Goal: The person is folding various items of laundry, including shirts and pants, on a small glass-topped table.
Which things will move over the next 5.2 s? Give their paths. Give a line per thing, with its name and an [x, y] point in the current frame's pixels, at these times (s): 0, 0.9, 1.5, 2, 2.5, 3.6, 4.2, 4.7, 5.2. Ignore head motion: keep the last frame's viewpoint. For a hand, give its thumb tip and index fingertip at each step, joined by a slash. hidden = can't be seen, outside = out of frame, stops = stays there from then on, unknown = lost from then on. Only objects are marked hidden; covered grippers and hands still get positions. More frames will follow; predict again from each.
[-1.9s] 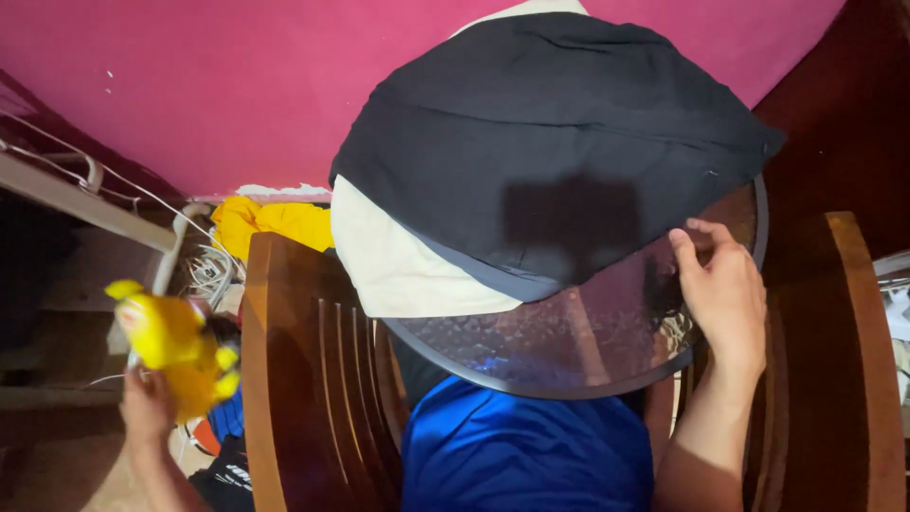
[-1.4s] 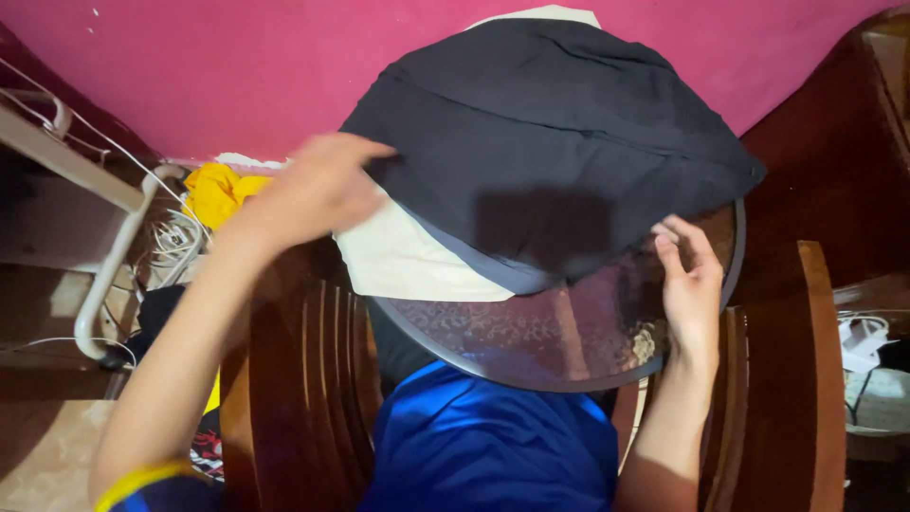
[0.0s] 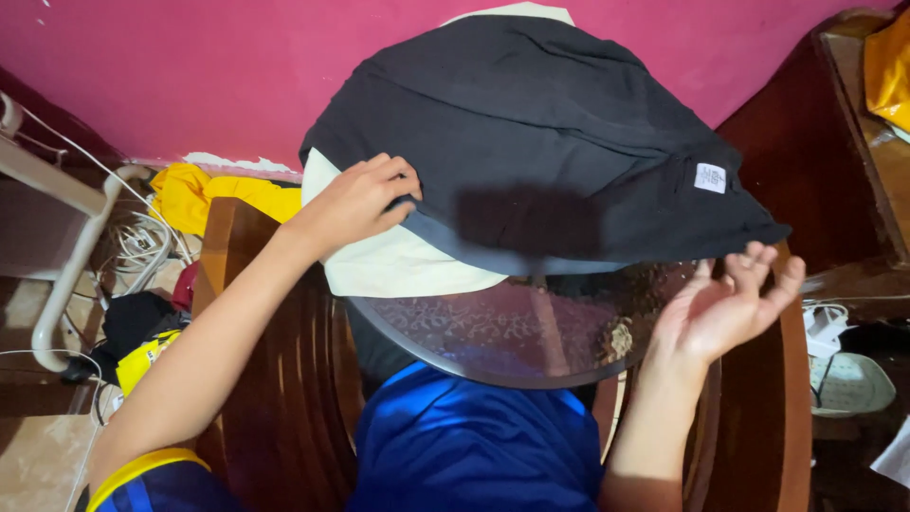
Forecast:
black trousers: [529, 142] [529, 111] [556, 135] [539, 177] [546, 107] [521, 129] [524, 108] [552, 85] [529, 112]
left hand: [412, 205]/[415, 200] [367, 171]/[378, 154] [298, 167]/[288, 133] [240, 159]/[269, 163] [323, 33]/[337, 21] [417, 137]/[418, 85] [410, 106]/[420, 91] [414, 127]/[421, 97] [409, 126]/[419, 98]
right hand: [723, 263]/[787, 251] [813, 105]/[844, 89] [880, 174]/[877, 165] [806, 287]/[813, 292] [781, 53]/[777, 77] [721, 140]/[746, 155] [713, 123]/[721, 149] outside [708, 134]/[711, 155]

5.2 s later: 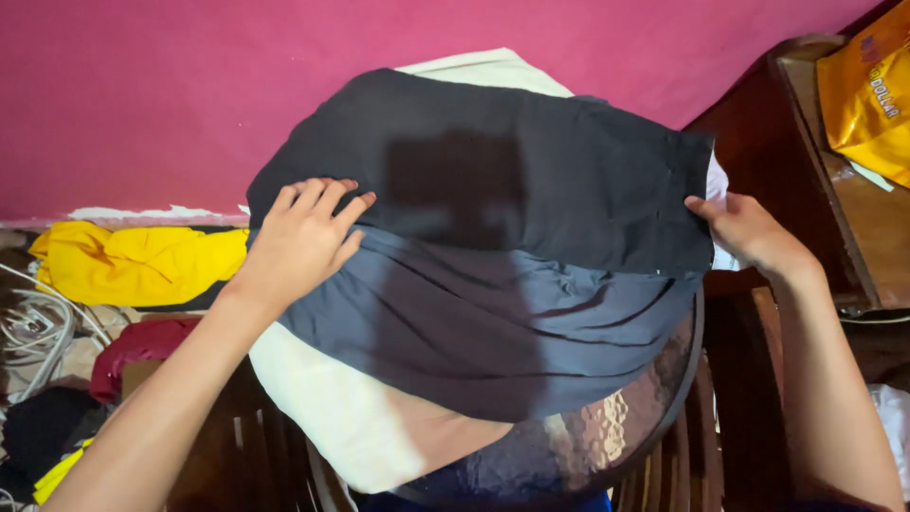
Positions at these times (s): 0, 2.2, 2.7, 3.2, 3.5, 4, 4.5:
black trousers: [491, 171] [522, 129] [560, 288] [515, 258] [504, 282] [488, 274] [480, 269]
left hand: [360, 230]/[368, 194] [117, 296]/[178, 185] [381, 369]/[424, 302] [721, 397]/[723, 333] [700, 358]/[686, 342] [676, 369]/[706, 361] [707, 349]/[709, 331]

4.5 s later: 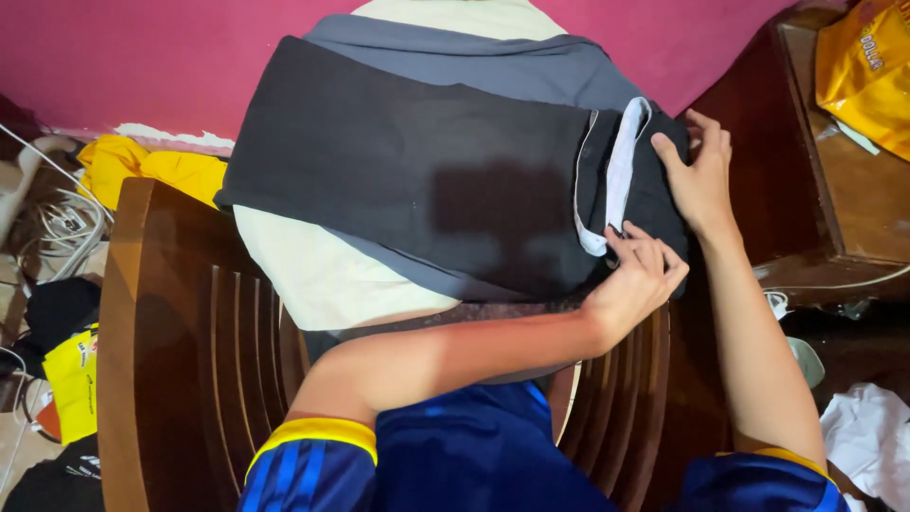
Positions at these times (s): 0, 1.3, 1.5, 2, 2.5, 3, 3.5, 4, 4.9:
black trousers: [455, 178] [393, 174] [387, 167] [419, 162] [419, 162] [414, 156] [343, 137] [248, 66] [441, 144]
left hand: [652, 261]/[655, 243] [444, 231]/[457, 215] [429, 253]/[435, 262] [515, 302]/[503, 219] [542, 284]/[511, 227] [487, 241]/[484, 217] [279, 169]/[317, 146] [72, 73]/[124, 30] [523, 194]/[529, 182]
right hand: [656, 137]/[686, 112] [405, 83]/[406, 48] [408, 93]/[416, 75] [564, 40]/[554, 41] [538, 66]/[532, 75] [558, 52]/[536, 65] [557, 48]/[535, 63] [556, 53]/[534, 66] [572, 32]/[540, 46]

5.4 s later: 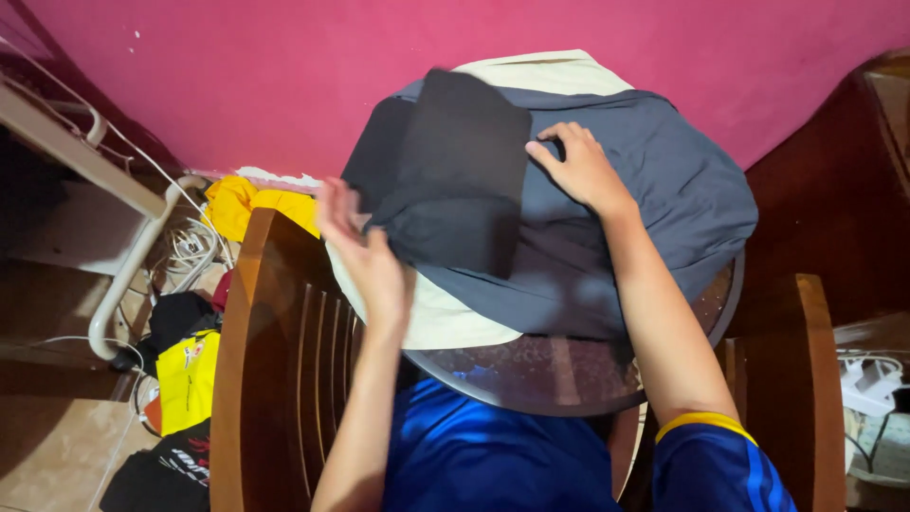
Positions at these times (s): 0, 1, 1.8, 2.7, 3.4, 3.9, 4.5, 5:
black trousers: [441, 178] [432, 173] [433, 173] [433, 173] [433, 173] [418, 144] [294, 50] [537, 197]
left hand: [376, 214]/[343, 178] [499, 273]/[494, 199] [482, 278]/[494, 205] [488, 272]/[498, 203] [492, 276]/[497, 207] [405, 161]/[388, 143] [276, 87]/[255, 87] [631, 302]/[626, 247]
right hand: [529, 145]/[541, 139] [523, 161]/[548, 153] [579, 158]/[590, 146] [565, 170]/[579, 154] [564, 177]/[578, 165] [551, 196]/[562, 180] [571, 174]/[566, 171] [630, 139]/[593, 130]

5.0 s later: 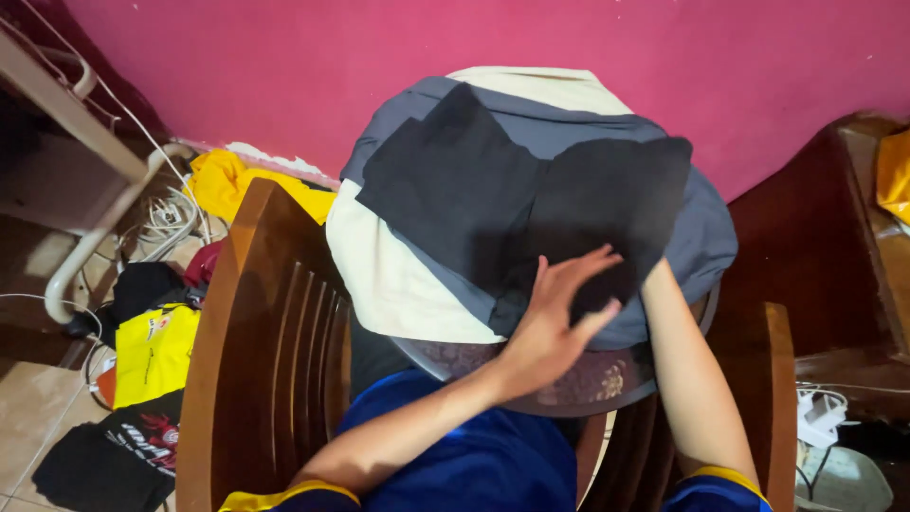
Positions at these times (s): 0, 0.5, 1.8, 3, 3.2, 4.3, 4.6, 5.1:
black trousers: [533, 206] [466, 193] [91, 159] hidden hidden hidden hidden hidden
gray-blue drawstring pants: [547, 128] [547, 128] [547, 128] [550, 201] [543, 205] [542, 165] [526, 174] [533, 166]
left hand: [616, 309]/[616, 257] [406, 193]/[369, 149] [146, 172]/[110, 183] [391, 73]/[403, 49] [406, 91]/[416, 83] [387, 49]/[375, 58] [406, 93]/[416, 102] [391, 73]/[387, 69]
right hand: [625, 162]/[591, 151] [584, 177]/[574, 169] [571, 184]/[565, 183] [657, 358]/[674, 325] [720, 315]/[726, 288] [808, 117]/[797, 112] [702, 173]/[684, 207] [717, 183]/[730, 171]

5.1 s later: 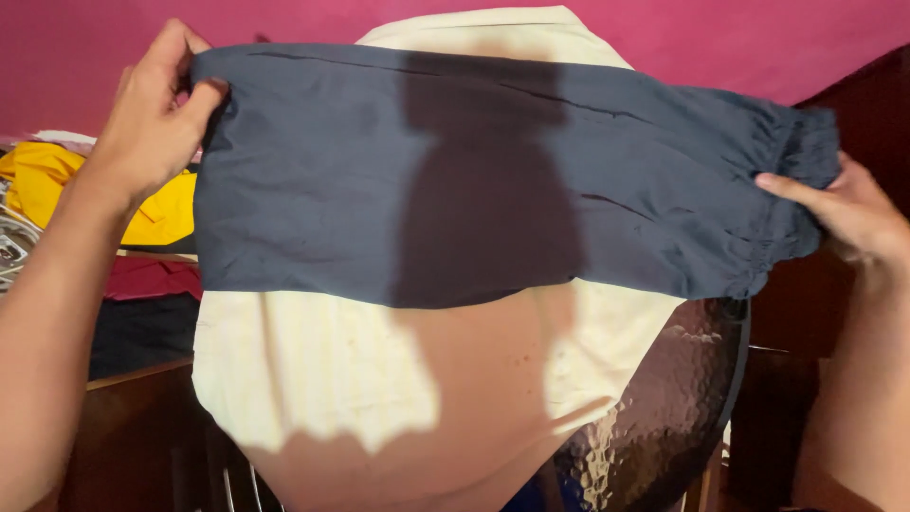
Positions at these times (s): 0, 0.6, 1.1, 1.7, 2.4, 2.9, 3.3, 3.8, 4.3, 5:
gray-blue drawstring pants: [498, 178] [529, 220] [499, 205] [504, 200] [456, 213] [476, 209] [477, 208] [467, 217] [427, 223] [443, 151]
left hand: [217, 84]/[205, 79] [140, 63]/[115, 3] [451, 294]/[487, 241] [450, 296]/[488, 248] [459, 310]/[476, 276] [679, 343]/[689, 303] [642, 285]/[653, 275] [434, 275]/[433, 226] [532, 380]/[537, 311] [417, 196]/[412, 130]
right hand: [763, 182]/[778, 151] [857, 183]/[887, 135] [754, 214]/[754, 180] [785, 204]/[831, 164] [671, 226]/[684, 167] [691, 231]/[694, 178] [733, 221]/[721, 184] [669, 251]/[670, 199] [653, 260]/[658, 204] [649, 262]/[655, 203]

